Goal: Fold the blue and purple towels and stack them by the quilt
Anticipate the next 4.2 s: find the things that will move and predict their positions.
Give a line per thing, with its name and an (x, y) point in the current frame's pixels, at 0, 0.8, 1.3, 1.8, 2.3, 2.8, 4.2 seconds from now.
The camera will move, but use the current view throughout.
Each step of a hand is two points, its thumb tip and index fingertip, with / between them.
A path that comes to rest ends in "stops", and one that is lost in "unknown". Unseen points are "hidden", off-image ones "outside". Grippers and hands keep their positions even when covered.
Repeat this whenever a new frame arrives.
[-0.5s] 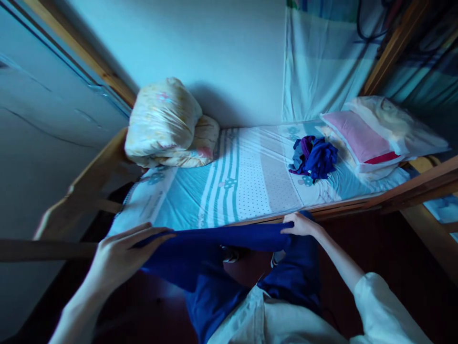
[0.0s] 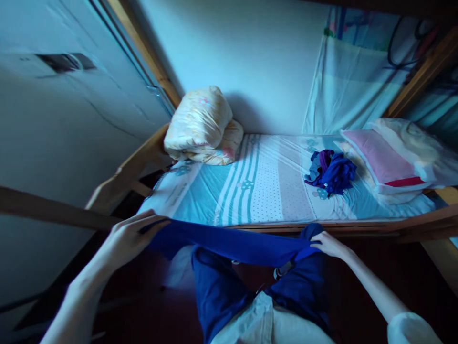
blue towel: (236, 245) (229, 214) (240, 207) (234, 165) (242, 182) (246, 193) (241, 179)
left hand: (167, 220)/(168, 220) (149, 224)/(156, 226) (173, 203)/(176, 204) (172, 181)/(177, 180) (195, 217)/(202, 215) (205, 215)/(208, 213) (235, 213)/(234, 202)
right hand: (310, 243)/(309, 246) (334, 203)/(331, 205) (317, 186)/(318, 187) (308, 175)/(303, 171) (298, 201)/(292, 200) unknown

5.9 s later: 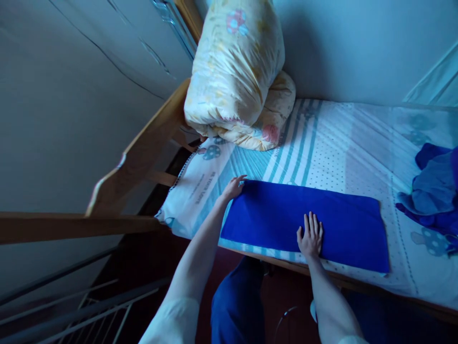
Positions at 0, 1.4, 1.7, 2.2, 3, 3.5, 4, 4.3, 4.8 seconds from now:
blue towel: (304, 220) (304, 220) (304, 220) (304, 220) (304, 220) (290, 217) (294, 221) stops
left hand: (242, 184)/(247, 177) (289, 228)/(289, 212) (289, 228)/(289, 213) (289, 229)/(289, 213) (289, 227)/(289, 213) (289, 228)/(289, 214) (293, 242)/(292, 229) (303, 262)/(301, 257) (301, 248)/(300, 254)
right hand: (302, 226)/(305, 212) (301, 228)/(304, 213) (297, 224)/(301, 210) (337, 210)/(342, 196) (336, 193)/(335, 185) (298, 191)/(303, 186) stops

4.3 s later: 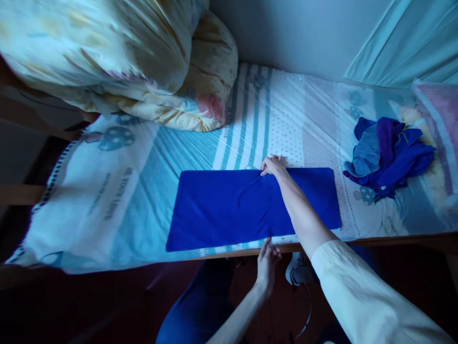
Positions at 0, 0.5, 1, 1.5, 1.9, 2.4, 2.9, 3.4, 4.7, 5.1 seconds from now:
blue towel: (256, 206) (258, 206) (261, 225) outside hidden outside (325, 297) (298, 182) (282, 205) (281, 205)
left hand: (273, 243)/(271, 238) (268, 231)/(269, 237) (265, 266)/(264, 261) outside/(221, 303) unknown
right hand: (260, 175)/(262, 170) (261, 175)/(263, 169) (270, 168)/(271, 172) (421, 217)/(397, 195) outside outside (384, 220)/(382, 214) (354, 200)/(347, 193) (319, 233)/(315, 231) (315, 201)/(309, 198)

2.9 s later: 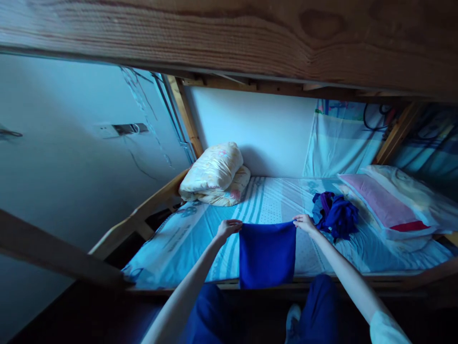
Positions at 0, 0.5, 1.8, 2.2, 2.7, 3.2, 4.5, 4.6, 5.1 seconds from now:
blue towel: (267, 253) (264, 216) (266, 249) (266, 250) (266, 250) (266, 250) (267, 246) stops
left hand: (244, 223)/(242, 223) (239, 225)/(239, 224) (244, 270)/(243, 272) (246, 241)/(247, 244) (248, 223)/(249, 226) (255, 229)/(254, 223) (241, 276)/(241, 277) (241, 276)/(241, 277) (241, 272)/(239, 275)
right hand: (292, 222)/(292, 220) (290, 222)/(288, 220) (289, 264)/(288, 265) (285, 240)/(283, 241) (280, 223)/(280, 223) (272, 227)/(272, 221) (295, 268)/(294, 265) (293, 268)/(293, 266) (289, 264)/(292, 266)

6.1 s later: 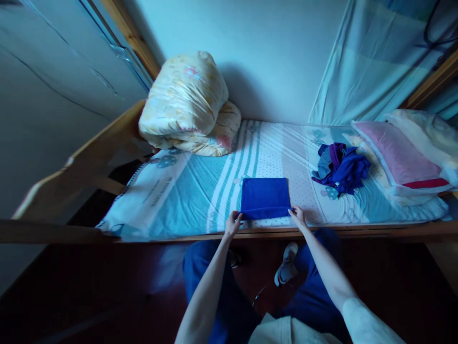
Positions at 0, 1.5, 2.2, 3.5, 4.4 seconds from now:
blue towel: (266, 198) (265, 200) (266, 203) (266, 207) (266, 212)
left hand: (242, 211)/(240, 213) (242, 223)/(249, 212) (239, 222)/(244, 217) (245, 222)/(246, 214) (241, 229)/(250, 220)
right hand: (288, 208)/(289, 208) (287, 217)/(282, 210) (290, 219)/(284, 214) (287, 220)/(284, 213) (290, 224)/(283, 218)

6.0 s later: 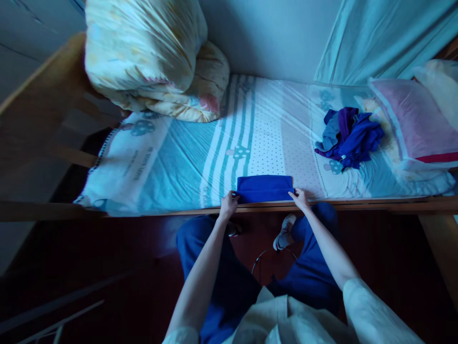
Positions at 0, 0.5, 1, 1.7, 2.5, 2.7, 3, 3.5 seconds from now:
left hand: (237, 196)/(237, 192) (250, 202)/(248, 189) (240, 200)/(248, 188) (240, 204)/(249, 195) (239, 186)/(236, 186) (239, 186)/(237, 186) (239, 187)/(237, 185) (243, 186)/(237, 186)
right hand: (289, 190)/(290, 191) (281, 199)/(278, 190) (285, 193)/(279, 187) (288, 198)/(280, 192) (285, 185)/(288, 185) (285, 184)/(288, 185) (285, 184)/(288, 186) (287, 185)/(292, 183)

